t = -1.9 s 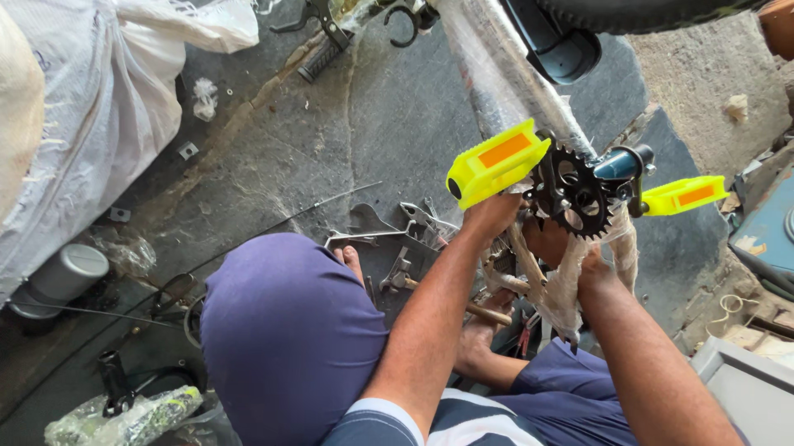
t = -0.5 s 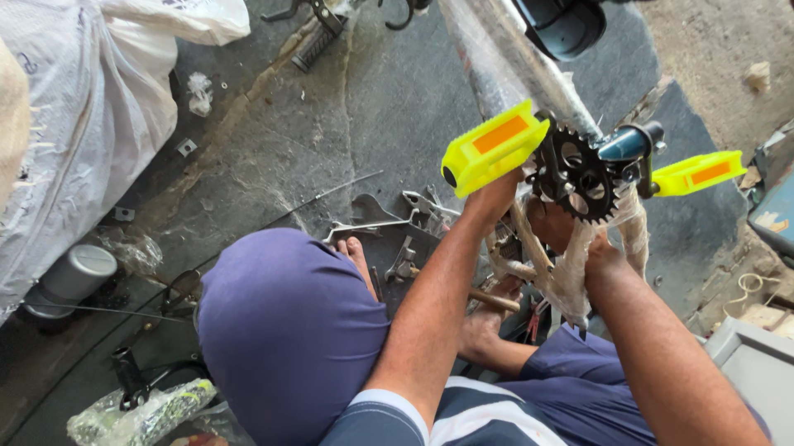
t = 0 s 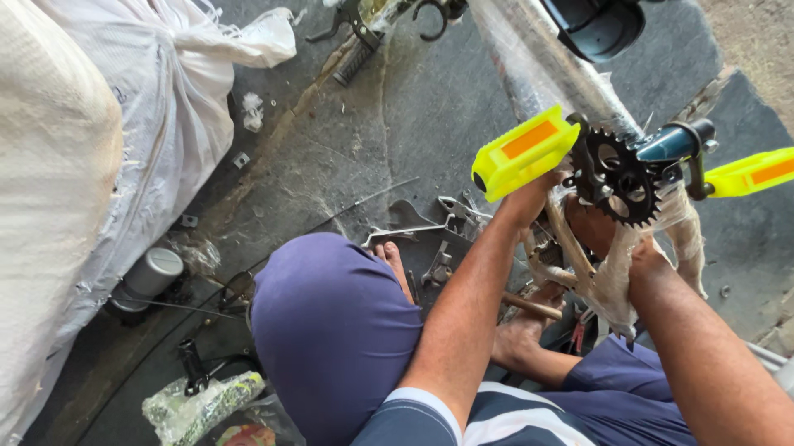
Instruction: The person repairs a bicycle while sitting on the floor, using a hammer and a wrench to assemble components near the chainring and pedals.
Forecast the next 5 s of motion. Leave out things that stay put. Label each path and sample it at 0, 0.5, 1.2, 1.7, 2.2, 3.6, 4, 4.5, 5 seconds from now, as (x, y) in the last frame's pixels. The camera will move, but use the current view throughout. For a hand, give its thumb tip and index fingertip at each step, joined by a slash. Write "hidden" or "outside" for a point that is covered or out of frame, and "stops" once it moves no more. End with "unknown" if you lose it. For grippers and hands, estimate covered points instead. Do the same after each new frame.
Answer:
small bicycle with yellow pedals: (623, 165) (621, 165) (618, 160) (626, 162) (626, 166) (619, 163) (619, 163) (592, 163) (591, 167)
silver open-ended wrench: hidden hidden hidden hidden hidden (503, 325) (503, 325) (519, 298) (559, 221)
long offset ring spanner: (407, 230) (407, 230) (407, 230) (400, 234) (373, 183) stops
left hand: (560, 175)/(560, 165) (562, 175)/(562, 158) (561, 171)/(557, 157) (459, 231)/(447, 215) (402, 216)/(400, 215) (472, 209)/(466, 203) (549, 217)/(539, 228) (556, 201)/(526, 185) (551, 192)/(532, 187)
right hand: (575, 210)/(575, 198) (572, 210)/(572, 195) (575, 210)/(575, 189) (645, 303)/(656, 284) (653, 291)/(660, 284) (543, 316)/(550, 295) (566, 280)/(568, 260) (516, 290)/(511, 283) (538, 226)/(524, 226)

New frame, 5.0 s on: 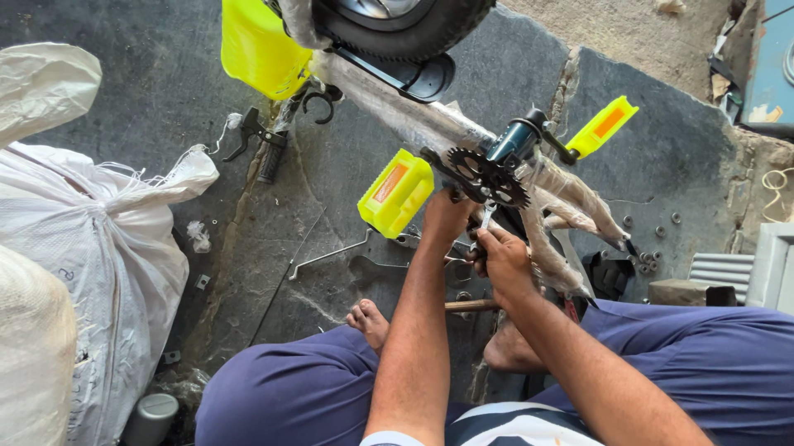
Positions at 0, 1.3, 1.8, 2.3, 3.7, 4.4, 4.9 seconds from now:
small bicycle with yellow pedals: (494, 165) (499, 167) (503, 168) stops
left hand: (479, 197)/(465, 197) (478, 219)/(484, 212) stops

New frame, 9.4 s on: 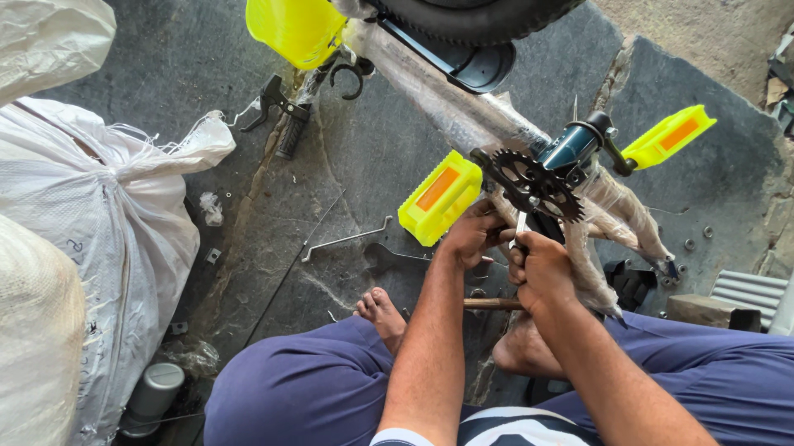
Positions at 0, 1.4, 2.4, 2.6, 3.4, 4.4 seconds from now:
small bicycle with yellow pedals: (543, 172) (552, 165) (567, 162) (568, 161) (578, 160) (571, 160)
wooden-handled hammer: (488, 304) (561, 354) (673, 231) (668, 238) (676, 238) (673, 245)
right hand: (522, 234)/(506, 238) (543, 369)/(544, 342) (652, 240)/(659, 232) (650, 240)/(667, 239) (651, 242)/(664, 243) (653, 253)/(644, 235)

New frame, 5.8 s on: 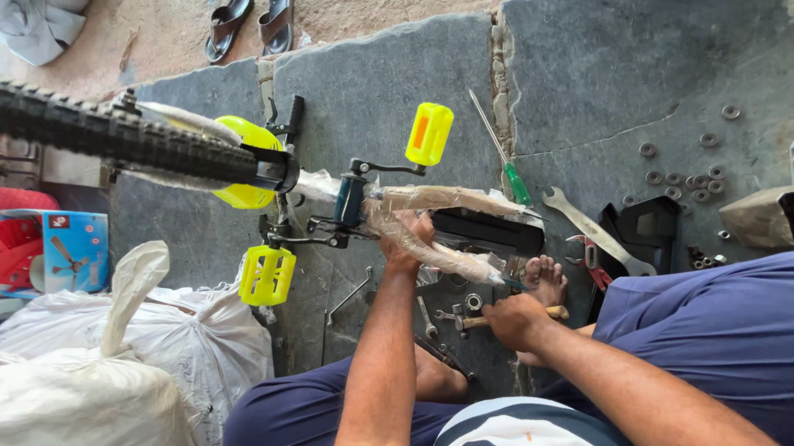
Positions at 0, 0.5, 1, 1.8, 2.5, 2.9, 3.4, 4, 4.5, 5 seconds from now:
small bicycle with yellow pedals: (350, 208) (334, 193) (349, 188) (348, 174) (346, 180) (350, 174) (352, 178) (435, 166) (429, 152) (420, 154)
wooden-handled hammer: (502, 318) (488, 312) (490, 317) (476, 318) (480, 318) (480, 315) (448, 309) stops
left hand: (425, 212)/(415, 202) (419, 210)/(410, 206) (428, 203)/(423, 195) (428, 200)/(413, 188) (431, 202)/(411, 189) (428, 200)/(417, 187) (397, 235)/(388, 222) (394, 226)/(400, 217) (418, 212)/(391, 180) (415, 204)/(393, 184)
right hand: (495, 322)/(495, 318) (482, 311)/(479, 309) (484, 318)/(481, 314) (471, 319)/(468, 313) (477, 320)/(471, 314) (474, 328)/(467, 315) (482, 259)/(475, 244) (467, 231)/(458, 221) (470, 188)/(462, 191) (443, 181)/(443, 189)

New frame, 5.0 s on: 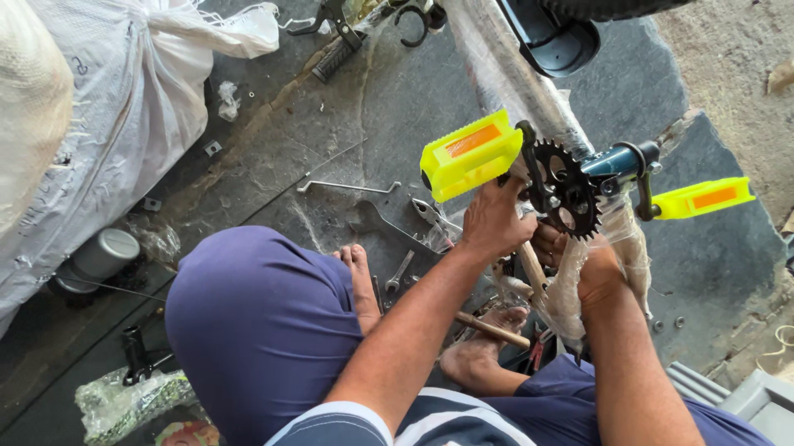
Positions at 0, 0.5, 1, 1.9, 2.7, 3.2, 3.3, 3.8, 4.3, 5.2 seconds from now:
small bicycle with yellow pedals: (576, 177) (572, 177) (566, 168) (562, 168) (554, 157) (570, 159) (573, 162) (575, 153) (585, 152) (592, 173)
silver open-ended wrench: hidden hidden hidden hidden hidden hidden hidden hidden (512, 279) (531, 266)
left hand: (526, 212)/(524, 176) (525, 208)/(524, 173) (517, 203)/(507, 181) (417, 216)/(408, 214) (409, 291)/(407, 293) (414, 288)/(411, 292) (412, 288)/(410, 291) (407, 322)/(409, 306) (512, 258)/(503, 255) (529, 249)/(528, 217)
right hand: (561, 213)/(550, 218) (560, 208)/(545, 216) (555, 208)/(547, 208) (550, 221)/(546, 207) (559, 220)/(558, 197) (558, 225)/(561, 197) (557, 223)/(560, 199) (566, 212)/(559, 210) (633, 295)/(633, 278) (543, 279)/(519, 275)

